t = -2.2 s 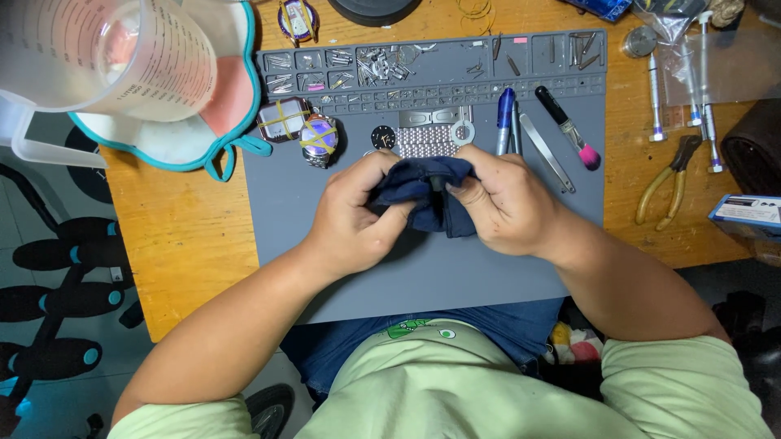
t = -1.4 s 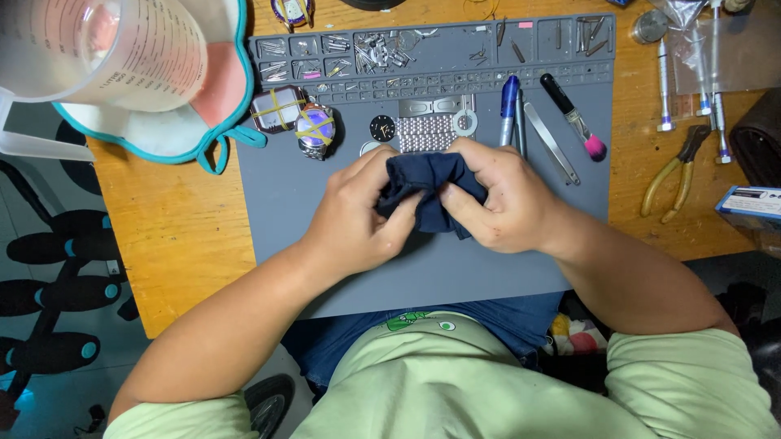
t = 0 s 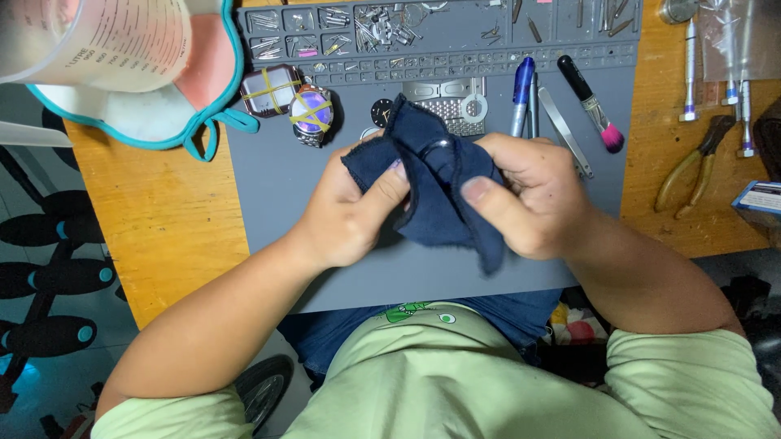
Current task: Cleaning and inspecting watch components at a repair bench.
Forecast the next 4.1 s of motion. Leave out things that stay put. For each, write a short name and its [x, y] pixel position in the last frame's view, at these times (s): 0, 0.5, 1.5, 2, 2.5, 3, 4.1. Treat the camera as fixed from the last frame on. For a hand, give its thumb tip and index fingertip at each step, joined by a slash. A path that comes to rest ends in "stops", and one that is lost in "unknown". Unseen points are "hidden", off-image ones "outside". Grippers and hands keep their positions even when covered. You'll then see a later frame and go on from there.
silver watch case: [438, 149] [439, 158] [442, 176] [444, 177] [446, 179] hidden [435, 170]
left hand: [409, 167]/[426, 176] [399, 171]/[416, 190] [417, 189]/[435, 190] [418, 189]/[422, 196] [417, 184]/[426, 202] [424, 188]/[426, 201] [414, 171]/[428, 176]
right hand: [470, 175]/[472, 202] [444, 185]/[464, 202] [456, 180]/[465, 191] [451, 182]/[464, 188] [459, 169]/[469, 197] [452, 168]/[462, 188] [458, 163]/[470, 195]

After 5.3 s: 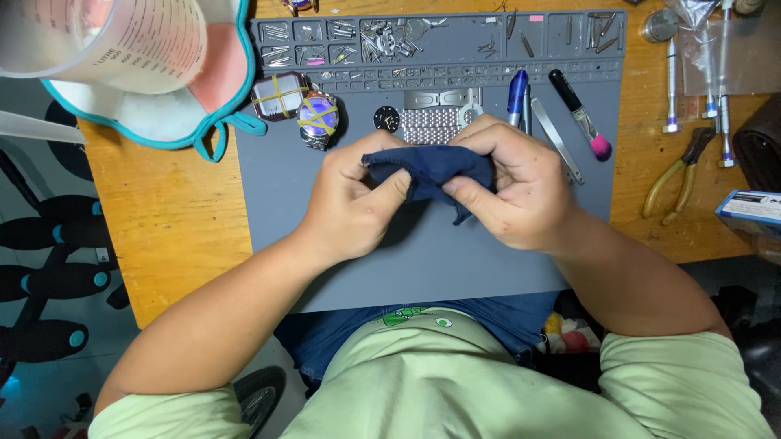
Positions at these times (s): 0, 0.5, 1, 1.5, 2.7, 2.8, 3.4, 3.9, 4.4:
navy blue cleaning cloth: [433, 172] [438, 174] [451, 180] [447, 170] [459, 185] [465, 181] [453, 176] [441, 167] [450, 179]
silver watch case: hidden hidden hidden hidden hidden hidden hidden [444, 148] [438, 170]
left hand: [413, 170]/[420, 175] [413, 179]/[431, 166] [415, 187]/[427, 179] [415, 182]/[422, 175] [423, 190]/[444, 175] [424, 191]/[443, 179] [418, 176]/[439, 170] [416, 170]/[425, 145] [404, 191]/[410, 163]
right hand: [444, 176]/[447, 167] [448, 172]/[455, 172] [446, 195]/[472, 166] [445, 190]/[465, 160] [453, 176]/[475, 200] [463, 167]/[487, 202] [447, 171]/[467, 182] [460, 157]/[449, 182] [451, 195]/[457, 181]

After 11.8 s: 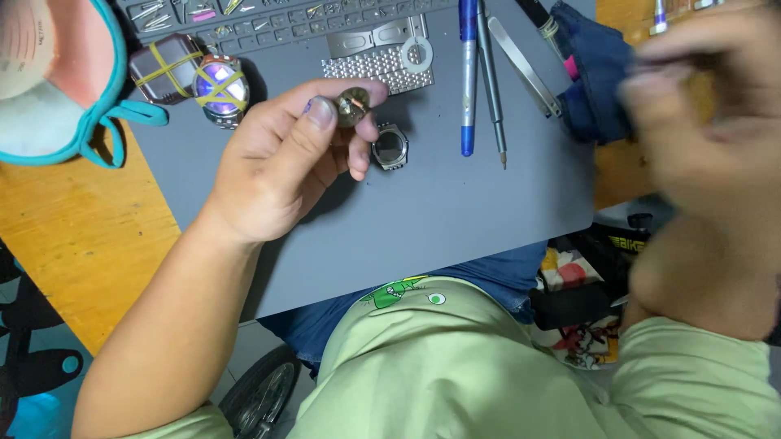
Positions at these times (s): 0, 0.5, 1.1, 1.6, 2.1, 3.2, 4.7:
black watch dial: [351, 106] [360, 129] [324, 101] [332, 105] [324, 117] [336, 147] [275, 107]
pink-bristled brush with black handle: [549, 30] [549, 30] [549, 30] [549, 30] [533, 72] [369, 107] [353, 67]
left hand: [328, 115]/[375, 93] [362, 149]/[360, 106] [317, 116]/[331, 70] [337, 136]/[340, 86] [335, 140]/[319, 90] [341, 165]/[333, 117] [244, 120]/[300, 87]
right hand: [589, 74]/[597, 60] [493, 88]/[495, 62] [577, 101]/[596, 51] [549, 55]/[575, 36] outside/[555, 19] [379, 141]/[371, 140] [428, 84]/[446, 29]

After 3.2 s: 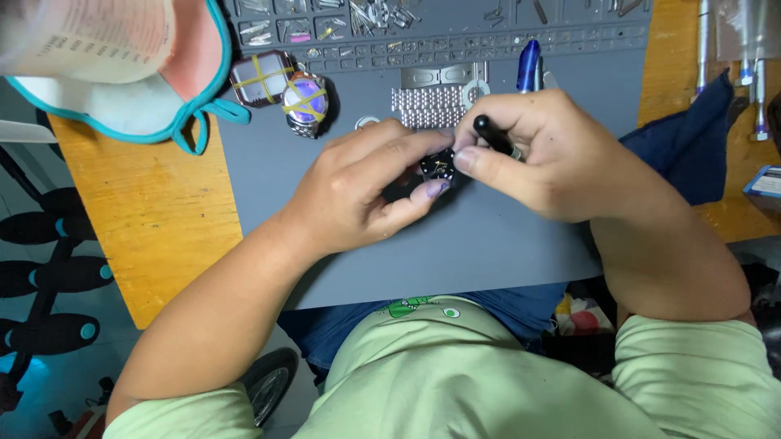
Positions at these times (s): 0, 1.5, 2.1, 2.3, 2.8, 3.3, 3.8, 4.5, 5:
black watch dial: [438, 165] [399, 124] [409, 130] [412, 129] [416, 133] [414, 136] [414, 139] [415, 152] [416, 151]
pink-bristled brush with black handle: [498, 137] [567, 113] [525, 154] [582, 113] [584, 115] [586, 119] [581, 122] [578, 130] [572, 132]
left hand: [437, 181]/[444, 139] [372, 132]/[422, 110] [392, 157]/[421, 101] [394, 156]/[421, 101] [395, 161]/[428, 103] [392, 165]/[425, 106] [392, 169]/[425, 111] [394, 183]/[425, 126] [394, 181]/[426, 123]
right hand: [471, 164]/[465, 162] [553, 124]/[577, 82] [499, 163]/[514, 124] [557, 112]/[570, 86] [574, 129]/[590, 84] [580, 130]/[598, 89] [579, 132]/[593, 91] [584, 142]/[591, 97] [581, 145]/[587, 99]

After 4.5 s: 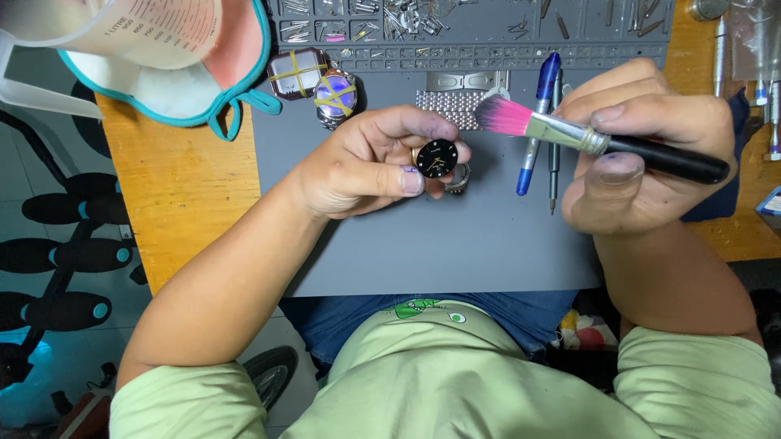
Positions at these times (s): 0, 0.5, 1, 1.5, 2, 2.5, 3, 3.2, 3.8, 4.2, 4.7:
black watch dial: [436, 157] [437, 157] [435, 147] [440, 147] [438, 147] [440, 155] [440, 150] [441, 143] [440, 147] [443, 142] [443, 140]
pink-bristled brush with black handle: [600, 143] [597, 144] [537, 167] [580, 153] [537, 174] [559, 157] [556, 162] [532, 168] [540, 158] [553, 138] [540, 155]
left hand: [414, 186]/[447, 133] [414, 184]/[449, 130] [413, 173]/[449, 125] [417, 168]/[451, 124] [416, 167]/[455, 126] [420, 172]/[453, 133] [424, 167]/[457, 131] [420, 156]/[456, 136] [421, 156]/[458, 142] [423, 160]/[454, 127] [428, 163]/[457, 122]
right hand: [603, 156]/[612, 114] [599, 159]/[608, 116] [519, 165]/[538, 145] [559, 167]/[585, 131] [522, 171]/[536, 152] [536, 171]/[550, 136] [534, 150]/[548, 142] [522, 165]/[532, 141] [529, 151]/[541, 129] [536, 133]/[552, 117] [531, 150]/[540, 126]

